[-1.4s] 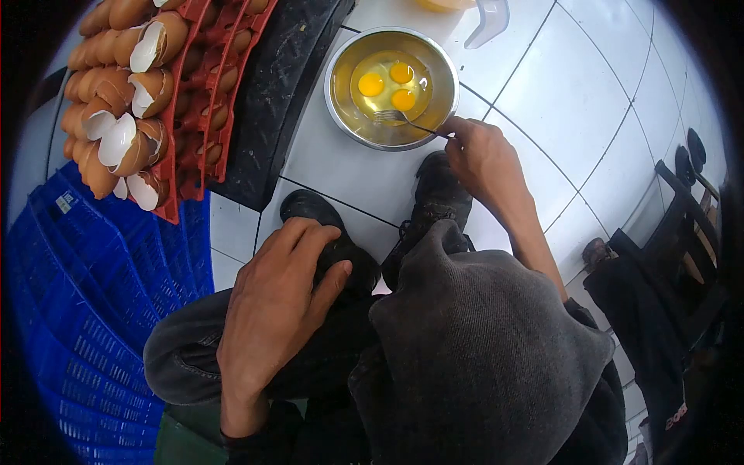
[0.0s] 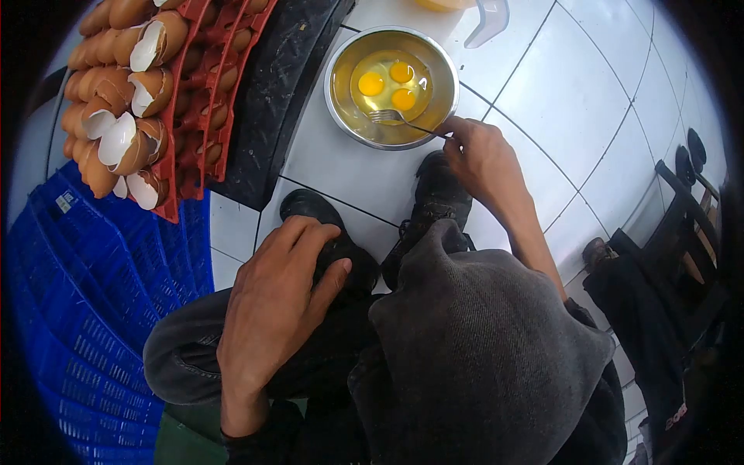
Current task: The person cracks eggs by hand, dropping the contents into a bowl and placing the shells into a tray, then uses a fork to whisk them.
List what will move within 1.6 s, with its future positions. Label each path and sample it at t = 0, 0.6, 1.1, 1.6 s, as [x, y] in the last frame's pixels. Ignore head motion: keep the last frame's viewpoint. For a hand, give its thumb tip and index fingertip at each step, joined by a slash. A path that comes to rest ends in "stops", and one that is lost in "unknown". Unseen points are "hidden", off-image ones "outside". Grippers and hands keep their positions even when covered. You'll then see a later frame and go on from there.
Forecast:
right hand: [455, 143]/[444, 130] [457, 145]/[444, 134] [459, 146]/[445, 135] [473, 150]/[462, 141]

